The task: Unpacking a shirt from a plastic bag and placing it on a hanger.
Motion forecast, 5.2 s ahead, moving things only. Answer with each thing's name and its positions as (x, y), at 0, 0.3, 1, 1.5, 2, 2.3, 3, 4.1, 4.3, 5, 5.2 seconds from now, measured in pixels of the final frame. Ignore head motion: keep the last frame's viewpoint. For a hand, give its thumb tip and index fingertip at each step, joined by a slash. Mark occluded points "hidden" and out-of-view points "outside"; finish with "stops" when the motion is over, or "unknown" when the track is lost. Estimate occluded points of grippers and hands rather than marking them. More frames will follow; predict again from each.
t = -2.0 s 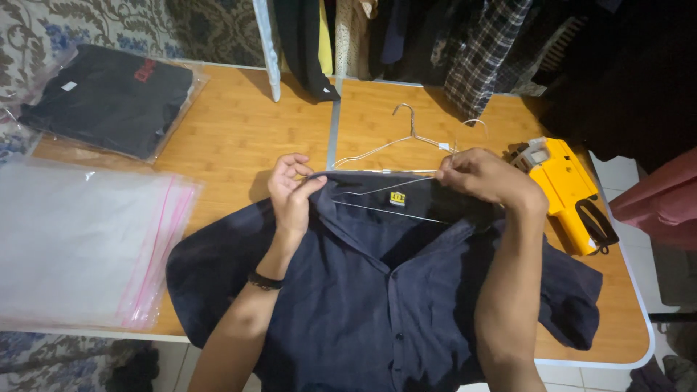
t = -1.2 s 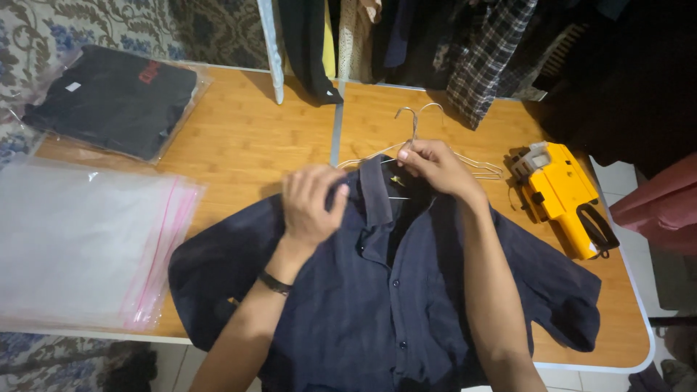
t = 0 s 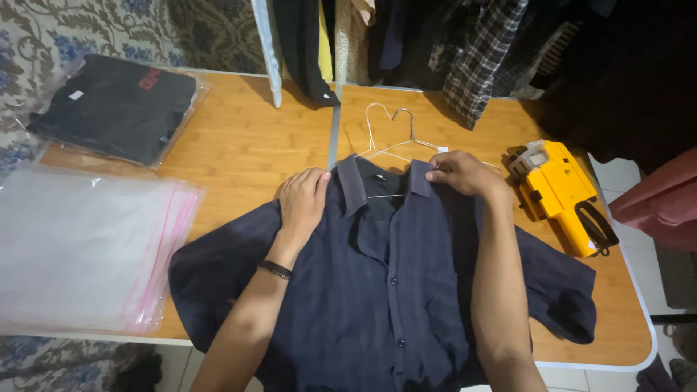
left hand: (327, 174)/(324, 177) (336, 181)/(330, 171) (378, 219)/(378, 214) (377, 233)/(382, 231) (383, 238)/(387, 233) (385, 240)/(387, 235) (392, 226)/(389, 221) stops
right hand: (428, 178)/(435, 175) (425, 178)/(432, 174) (432, 179)/(441, 174) (394, 229)/(404, 226) (406, 224)/(408, 227) (401, 226)/(403, 233) (402, 227)/(400, 232) (405, 223)/(400, 227) (404, 223)/(402, 226) (408, 223)/(402, 226) (403, 230)/(402, 230)

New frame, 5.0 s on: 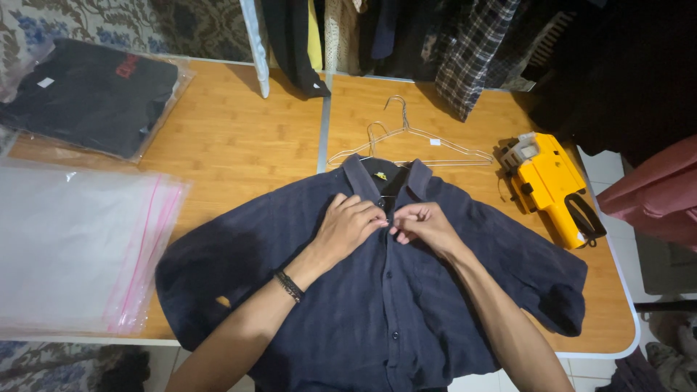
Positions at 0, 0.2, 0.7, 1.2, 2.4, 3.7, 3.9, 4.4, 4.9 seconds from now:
left hand: (384, 224)/(379, 220) (384, 225)/(379, 222) (388, 223)/(380, 223) (382, 216)/(378, 215) (370, 214)/(376, 194) (368, 215)/(367, 210) (363, 215)/(365, 210) (375, 212)/(373, 208) (378, 213)/(375, 209)
right hand: (399, 218)/(393, 221) (394, 225)/(393, 226) (388, 228)/(386, 229) (390, 223)/(387, 226) (392, 203)/(404, 202) (397, 209)/(397, 211) (394, 211)/(398, 212) (388, 217)/(390, 217) (389, 217)/(388, 213)

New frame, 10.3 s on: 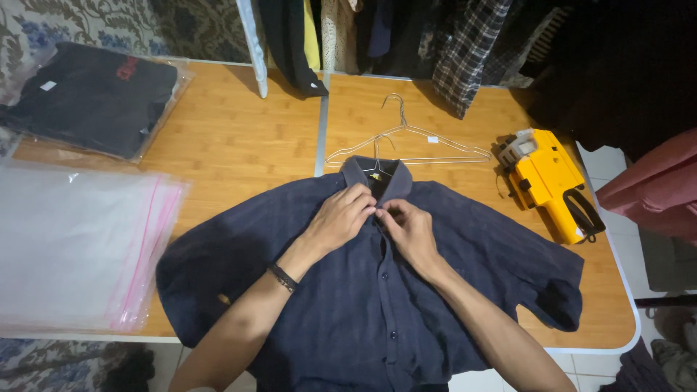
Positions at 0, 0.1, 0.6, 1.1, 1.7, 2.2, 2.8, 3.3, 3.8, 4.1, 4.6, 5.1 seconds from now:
navy button-up shirt: (375, 278) (375, 278) (374, 277) (373, 275) (376, 273) (381, 276) (379, 324) (427, 277) (434, 308) (435, 305) (431, 295) (427, 325)
silver wire hanger: (378, 179) (378, 179) (378, 179) (374, 177) (371, 160) (390, 152) (437, 186) (525, 68) (461, 131) (458, 143) (450, 133) (440, 183)
left hand: (373, 208)/(370, 203) (374, 212)/(372, 206) (348, 189)/(337, 168) (336, 188)/(330, 176) (328, 173)/(321, 166) (332, 170)/(326, 156) (380, 197)/(385, 180) (325, 145)/(295, 111) (389, 152)/(388, 116) (368, 149)/(389, 110) (381, 140)/(391, 112) (406, 182)/(388, 159)
right hand: (380, 211)/(382, 209) (380, 211)/(383, 210) (392, 208)/(396, 210) (421, 198)/(434, 192) (446, 180)/(451, 175) (473, 217)/(480, 212) (417, 161)/(419, 154) outside/(520, 19) (430, 88)/(433, 100) (504, 131)/(494, 105) (559, 173)/(567, 167) (580, 199)/(579, 211)

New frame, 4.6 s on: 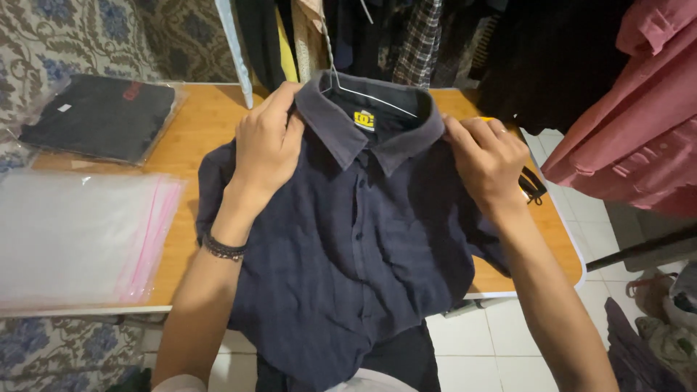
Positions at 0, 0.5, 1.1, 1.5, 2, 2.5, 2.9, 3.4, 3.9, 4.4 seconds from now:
navy button-up shirt: (357, 234) (350, 251) (355, 256) (381, 240) (373, 244) (374, 210) (374, 148) (379, 85) (393, 45) outside
silver wire hanger: (342, 96) (333, 125) (365, 117) (412, 78) (393, 88) (371, 81) (359, 49) (368, 10) outside outside
left hand: (298, 108)/(303, 87) (316, 135)/(308, 124) (344, 120)/(329, 112) (306, 126)/(297, 121) (317, 130)/(294, 116) (312, 111)/(299, 114) (292, 88)/(276, 101) (281, 72)/(267, 71) (281, 84)/(290, 84) outside
right hand: (447, 132)/(451, 125) (450, 141)/(445, 146) (420, 141)/(413, 122) (481, 95)/(481, 78) (447, 100)/(458, 88) (422, 99)/(427, 83) (419, 74)/(421, 50) (445, 24)/outside outside outside

